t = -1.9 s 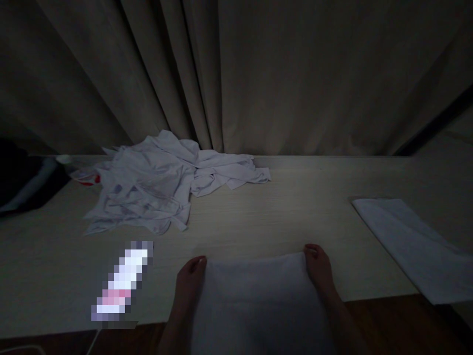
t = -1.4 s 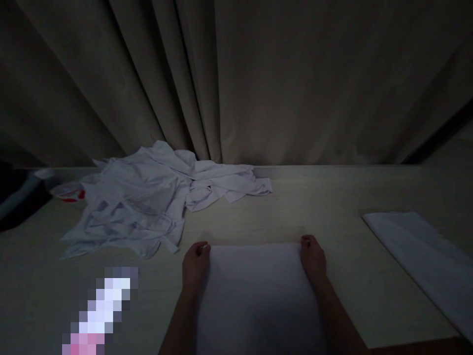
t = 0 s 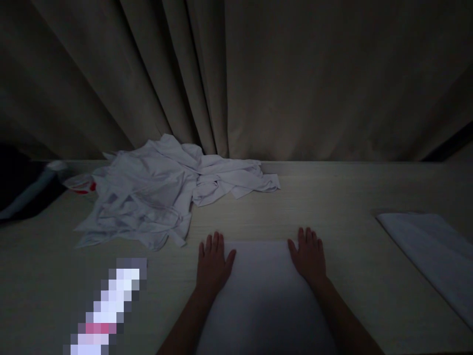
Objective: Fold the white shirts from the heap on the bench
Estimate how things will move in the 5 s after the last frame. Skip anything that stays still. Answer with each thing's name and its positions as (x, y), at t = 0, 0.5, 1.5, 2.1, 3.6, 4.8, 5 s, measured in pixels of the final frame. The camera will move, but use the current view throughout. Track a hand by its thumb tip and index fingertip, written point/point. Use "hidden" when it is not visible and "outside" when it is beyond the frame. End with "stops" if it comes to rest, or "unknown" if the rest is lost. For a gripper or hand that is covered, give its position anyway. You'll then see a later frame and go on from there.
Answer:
left hand: (232, 252)/(222, 236) (218, 242)/(219, 239) (230, 248)/(231, 244) (238, 258)/(226, 242) (235, 262)/(225, 245) (243, 268)/(231, 245) (243, 268)/(231, 245)
right hand: (291, 242)/(302, 229) (290, 242)/(302, 230) (290, 245)/(292, 240) (285, 259)/(291, 240) (284, 240)/(287, 247) (281, 265)/(287, 245) (280, 264)/(287, 243)

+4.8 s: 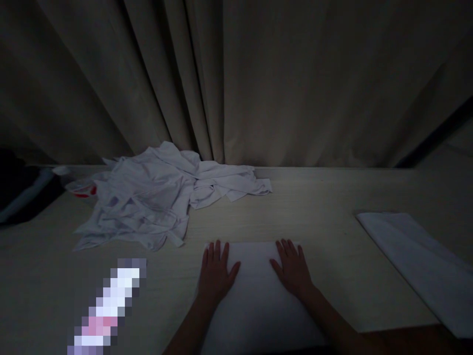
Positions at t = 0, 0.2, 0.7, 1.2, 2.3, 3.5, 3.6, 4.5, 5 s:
left hand: (238, 264)/(227, 245) (238, 265)/(227, 244) (237, 263)/(227, 244) (227, 262)/(217, 243) (226, 313)/(222, 285) (242, 272)/(232, 250) (242, 272)/(232, 251) (214, 352)/(209, 324) outside
right hand: (272, 260)/(277, 243) (271, 260)/(278, 242) (280, 256)/(287, 243) (278, 257)/(288, 241) (275, 304)/(278, 275) (273, 264)/(277, 246) (273, 265)/(278, 246) (283, 292)/(283, 266) (229, 291)/(225, 275)

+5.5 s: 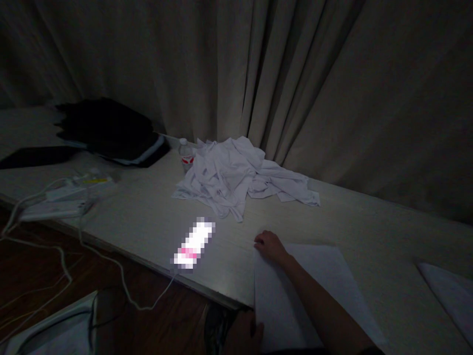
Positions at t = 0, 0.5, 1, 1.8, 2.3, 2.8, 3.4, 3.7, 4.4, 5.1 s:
folded white shirt: (307, 294) (307, 294) (307, 294) (305, 298) (305, 296) (302, 290) (306, 289) (301, 288) (295, 276) (310, 279)
left hand: (258, 324)/(259, 325) (258, 311)/(259, 321) (260, 320)/(263, 322) (260, 347)/(262, 348) (259, 350)/(260, 350) (256, 253)/(253, 248) (261, 286)/(260, 291) (258, 288)/(255, 294) (280, 241)/(277, 243) (256, 235)/(255, 236)
right hand: (256, 245)/(255, 244) (255, 244)/(256, 243) (254, 245)/(255, 245) (254, 247)/(252, 247) (252, 246)/(251, 245) (352, 261)/(351, 261) (326, 244)/(327, 244) (306, 258)/(305, 250) (317, 261)/(324, 253) (309, 334)/(308, 315)

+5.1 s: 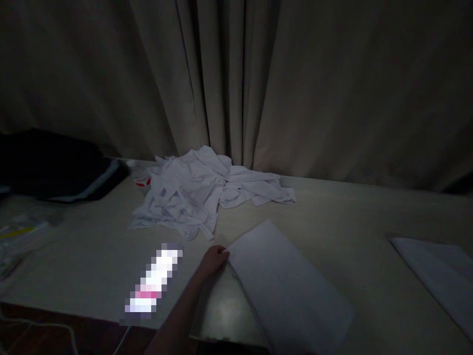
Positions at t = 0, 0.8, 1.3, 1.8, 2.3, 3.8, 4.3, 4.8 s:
folded white shirt: (288, 289) (301, 296) (310, 308) (297, 307) (297, 310) (300, 318) (309, 314) (312, 313)
left hand: (228, 252)/(228, 253) (234, 276)/(233, 279) (252, 350)/(251, 329) (244, 346)/(251, 344) (247, 343)/(251, 347) (247, 339)/(250, 351) (253, 331)/(251, 342) (255, 331)/(251, 336)

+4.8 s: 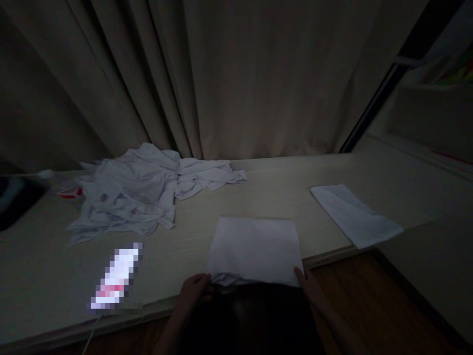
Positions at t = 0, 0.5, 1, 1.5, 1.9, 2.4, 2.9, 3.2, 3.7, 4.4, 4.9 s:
folded white shirt: (256, 250) (240, 232) (242, 230) (242, 230) (243, 230) (245, 231) (240, 234) (241, 234) (239, 234) stops
left hand: (214, 274)/(212, 280) (205, 263)/(205, 265) (206, 257)/(206, 262) (207, 256)/(206, 262) (207, 259)/(206, 263) (207, 258)/(205, 265) (203, 261)/(202, 268) (202, 263)/(199, 263) (202, 265)/(201, 264) (201, 266)/(200, 268) (200, 265)/(204, 271)
right hand: (297, 268)/(295, 268) (277, 227)/(276, 225) (280, 223)/(282, 229) (284, 224)/(284, 229) (283, 228)/(285, 234) (286, 234)/(287, 235) (275, 223)/(275, 223) (211, 219)/(210, 212) (200, 219)/(203, 212) (198, 214)/(199, 213) (198, 217)/(199, 214)

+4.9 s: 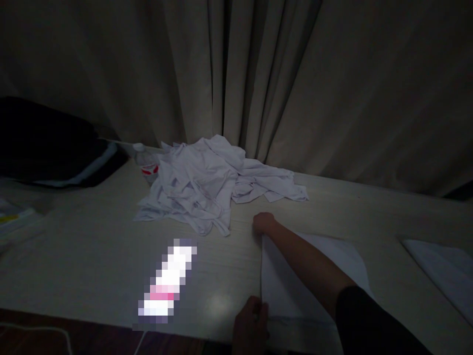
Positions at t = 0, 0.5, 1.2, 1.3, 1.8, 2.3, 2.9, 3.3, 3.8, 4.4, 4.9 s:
left hand: (263, 302)/(266, 313) (267, 316)/(267, 314) (261, 303)/(266, 319) (262, 304)/(264, 319) (264, 312)/(263, 320) (212, 284)/(193, 277) (240, 293)/(238, 298) (262, 310)/(262, 318) (262, 313)/(259, 321) (275, 321)/(280, 299) (296, 354)/(285, 303)
right hand: (257, 229)/(257, 225) (257, 230)/(256, 226) (265, 224)/(264, 226) (264, 224)/(264, 228) (263, 229)/(263, 230) (264, 230)/(264, 231) (264, 229)/(265, 230) stops

